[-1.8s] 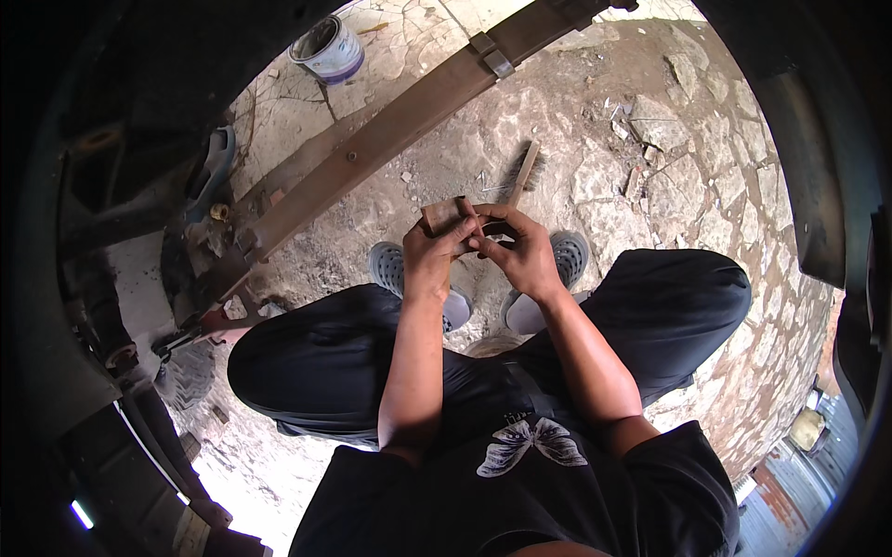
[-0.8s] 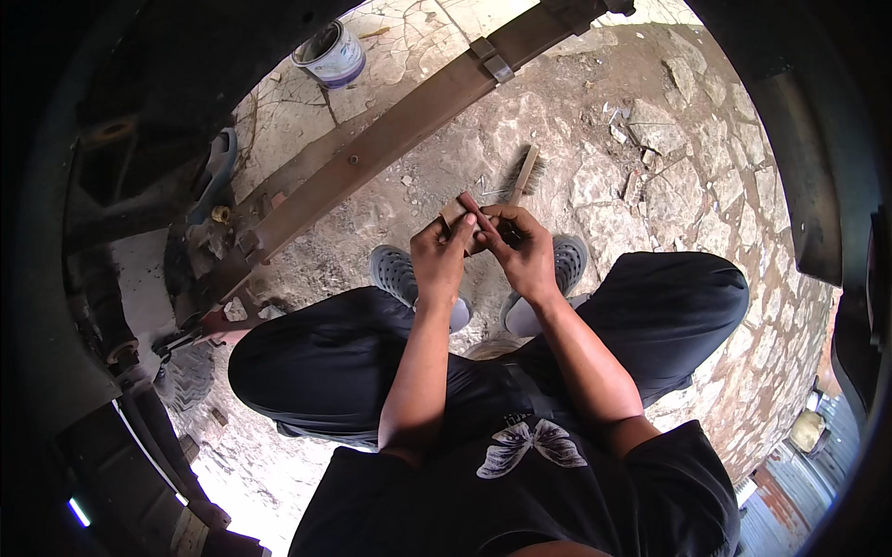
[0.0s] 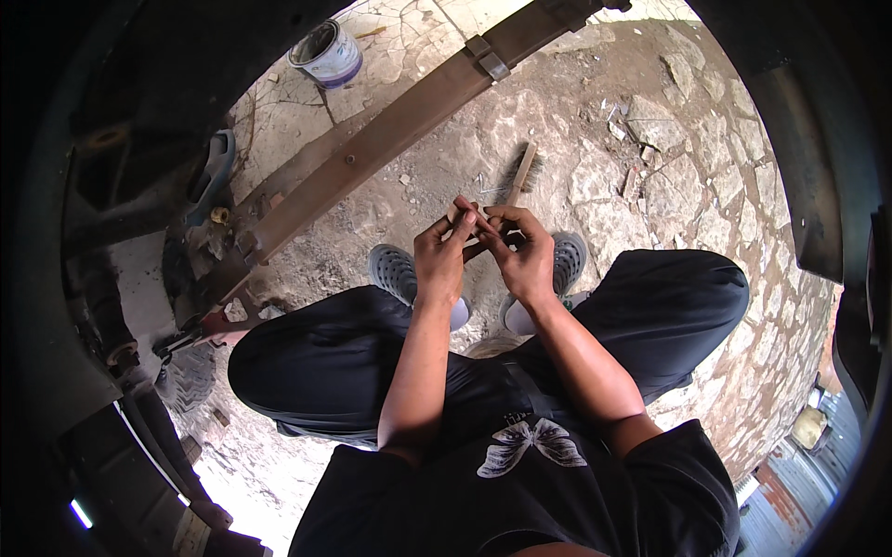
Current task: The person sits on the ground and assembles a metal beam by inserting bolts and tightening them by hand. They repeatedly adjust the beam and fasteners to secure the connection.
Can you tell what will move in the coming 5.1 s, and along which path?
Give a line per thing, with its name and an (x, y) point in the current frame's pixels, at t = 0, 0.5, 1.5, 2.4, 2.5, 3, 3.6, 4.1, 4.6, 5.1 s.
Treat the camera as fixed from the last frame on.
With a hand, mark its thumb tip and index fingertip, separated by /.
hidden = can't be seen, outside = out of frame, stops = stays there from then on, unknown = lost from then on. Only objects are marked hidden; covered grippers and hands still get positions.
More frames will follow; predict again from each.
folded brown sandpaper: (471, 216) (472, 216) (454, 212) hidden hidden hidden hidden (330, 179) stops
left hand: (469, 213)/(474, 207) (468, 214)/(471, 211) (473, 204)/(466, 193) (431, 207)/(431, 199) (433, 212)/(434, 206) (413, 217)/(414, 209) (385, 222)/(382, 203) (355, 187)/(345, 144) (355, 200)/(342, 147) (357, 199)/(347, 150)
right hand: (487, 235)/(492, 212) (482, 235)/(488, 212) (497, 177)/(487, 155) (444, 85)/(446, 66) (444, 101)/(445, 78) (431, 135)/(438, 127) (431, 137)/(431, 123) (413, 148)/(419, 133) (405, 146)/(401, 119) (389, 142)/(384, 119)

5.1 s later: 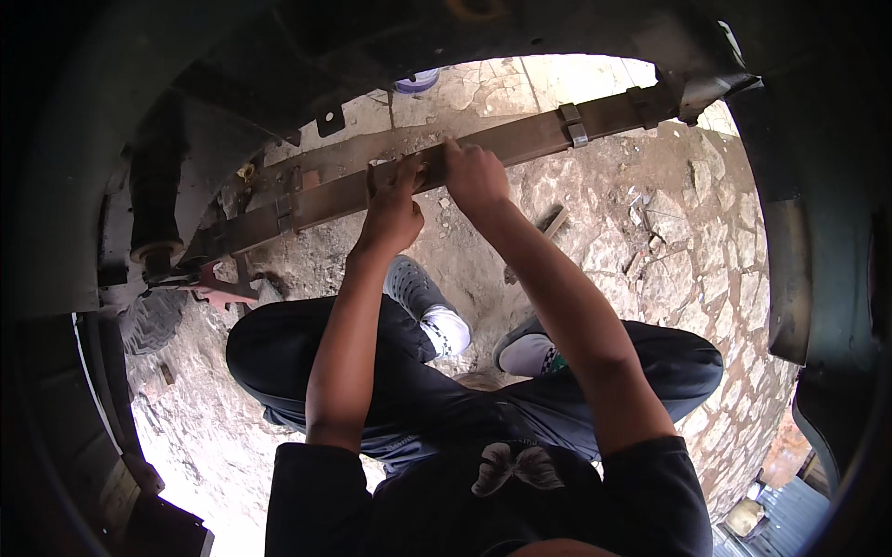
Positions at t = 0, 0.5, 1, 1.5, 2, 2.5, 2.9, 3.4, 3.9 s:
folded brown sandpaper: (383, 174) (381, 175) (371, 178) (370, 175) (425, 202) (483, 233) (496, 236) hidden hidden
left hand: (405, 205)/(416, 156) (403, 204)/(418, 162) (396, 200)/(409, 156) (396, 190)/(410, 149) (399, 183)/(407, 148) (476, 233)/(482, 234) (491, 240)/(494, 237) (431, 191)/(434, 191) (436, 195)/(438, 193)
right hand: (455, 164)/(455, 141) (453, 160)/(452, 138) (454, 184)/(454, 164) (456, 182)/(452, 161) (482, 252)/(478, 238) (493, 245)/(501, 215) (491, 256)/(504, 219) (484, 166)/(486, 158) (470, 166)/(466, 147)

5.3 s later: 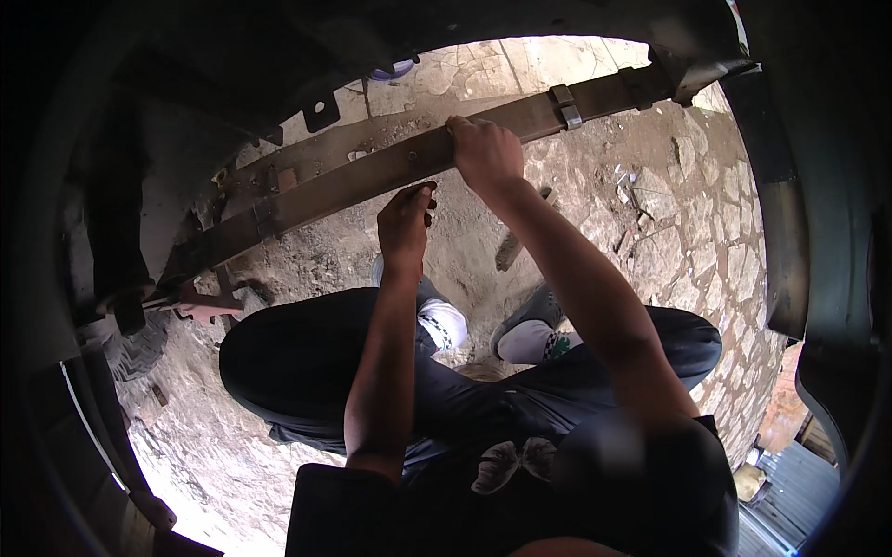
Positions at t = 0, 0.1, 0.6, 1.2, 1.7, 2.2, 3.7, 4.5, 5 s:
folded brown sandpaper: hidden hidden hidden (493, 212) (473, 188) hidden hidden hidden hidden
left hand: (425, 188)/(431, 185) (425, 189)/(432, 186) (439, 197)/(445, 195) (493, 213)/(493, 205) (474, 165)/(475, 159) (504, 190)/(502, 184) (445, 186)/(450, 182) (438, 200)/(447, 189) (411, 192)/(414, 182)
right hand: (463, 143)/(454, 125) (466, 160)/(456, 140) (486, 207)/(482, 201) (490, 230)/(496, 204) (495, 167)/(493, 189) (528, 124)/(533, 147) (529, 119)/(532, 144) (513, 122)/(517, 145) (524, 118)/(528, 143)

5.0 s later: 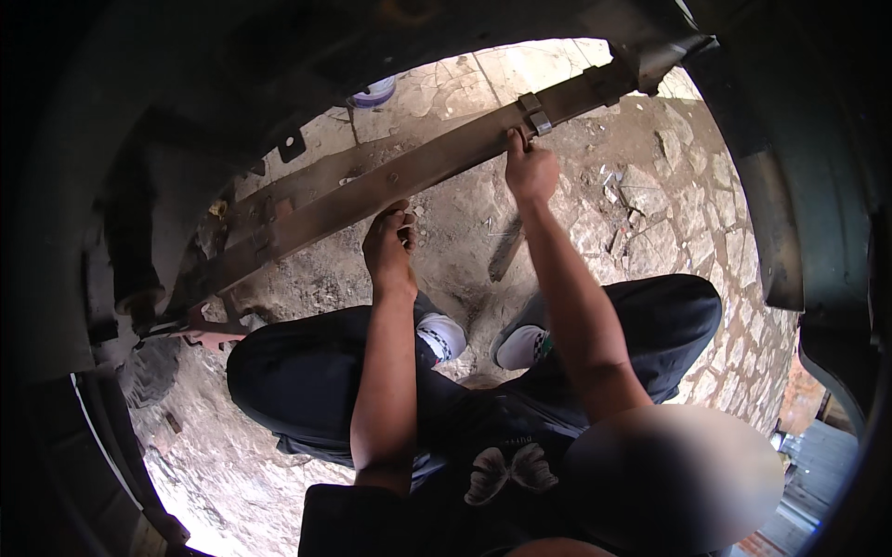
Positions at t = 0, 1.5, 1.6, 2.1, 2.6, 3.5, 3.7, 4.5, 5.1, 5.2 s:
wooden-handled wire brush: (509, 242) (509, 242) (509, 242) (509, 242) (528, 228) (566, 178) (546, 156) (516, 105) (476, 156) (472, 170)
left hand: (400, 211)/(402, 202) (394, 212)/(399, 203) (400, 211)/(406, 202) (484, 248)/(488, 253) (445, 233)/(450, 246) (471, 234)/(470, 248) (463, 231)/(464, 245) (452, 232)/(453, 244) (393, 215)/(402, 220) (390, 212)/(400, 217)
right hand: (502, 131)/(510, 155) (473, 149)/(481, 171) (436, 169)/(446, 187) (480, 280)/(501, 239) (499, 249)/(536, 226) (559, 225)/(580, 191) (544, 193)/(558, 163) (514, 133)/(529, 110) (477, 182)/(491, 154) (474, 192)/(488, 162)

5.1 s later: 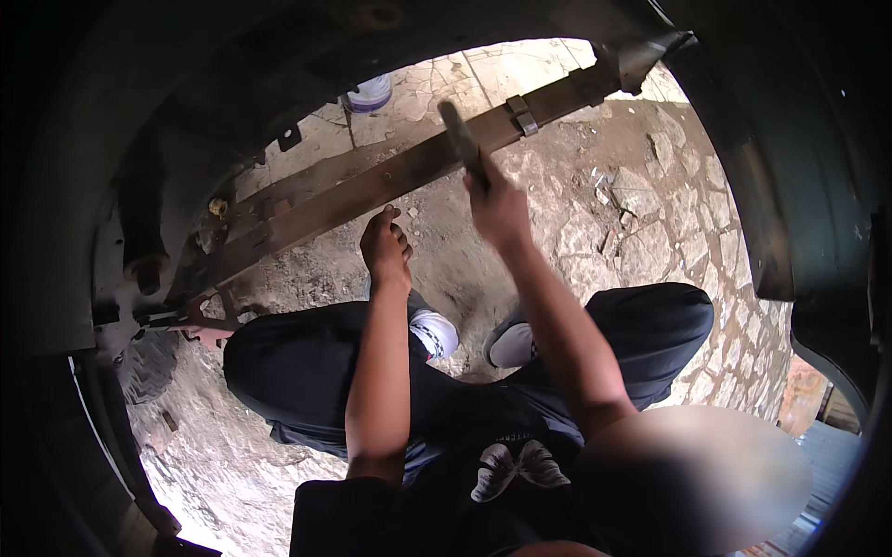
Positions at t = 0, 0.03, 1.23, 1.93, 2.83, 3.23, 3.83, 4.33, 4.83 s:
folded brown sandpaper: hidden hidden hidden hidden (392, 154) (381, 160) (411, 139) hidden hidden
wooden-handled wire brush: (467, 150) (462, 164) (504, 254) (515, 265) stops
left hand: (387, 208)/(396, 213) (384, 205)/(394, 210) (387, 207)/(402, 204) (440, 190)/(445, 183) (428, 155)/(426, 153) (427, 149)/(420, 148) (424, 147)/(419, 146) (425, 153)/(419, 154) (427, 154)/(422, 153)
right hand: (468, 176)/(482, 149) (464, 185)/(478, 156) (500, 274)/(513, 252) (476, 222)/(489, 207) (538, 196)/(539, 185) (523, 192)/(521, 180) (513, 189)/(516, 177) (516, 183)/(522, 168) (519, 185)/(523, 168)

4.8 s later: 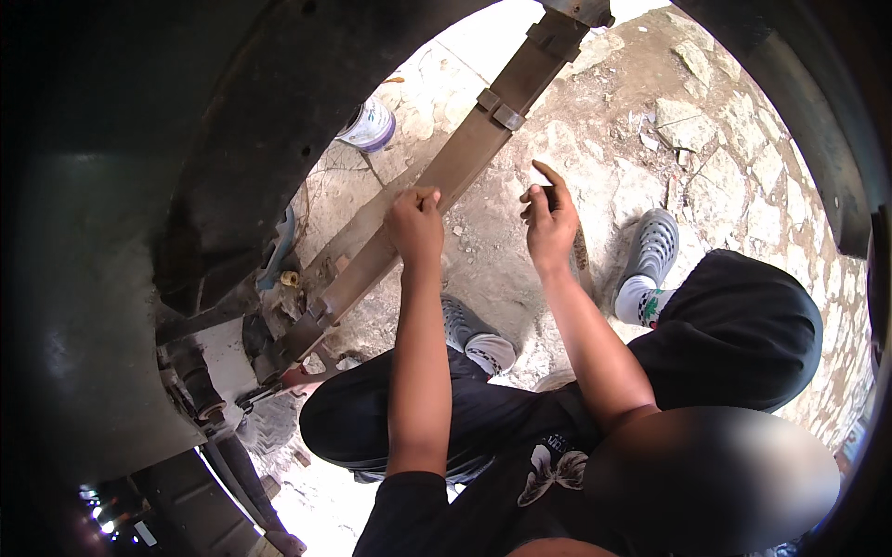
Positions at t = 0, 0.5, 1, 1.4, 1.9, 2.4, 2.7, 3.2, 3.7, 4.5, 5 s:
left hand: (435, 188)/(430, 189) (430, 182)/(429, 184) (435, 190)/(434, 189) (442, 182)/(440, 184) (443, 164)/(441, 165) (443, 157)/(446, 160) (449, 159)/(449, 161) (447, 152)/(449, 152) (460, 151)/(459, 156) (464, 147)/(465, 150) (469, 140)/(472, 142)
right hand: (535, 187)/(533, 166) (534, 185)/(535, 164) (541, 183)/(544, 162) (535, 181)/(541, 161) (535, 173)/(557, 147) (551, 170)/(569, 140) (557, 169)/(570, 140) (552, 170)/(564, 142) (561, 173)/(568, 142) (572, 174)/(569, 138) (580, 165)/(564, 136)

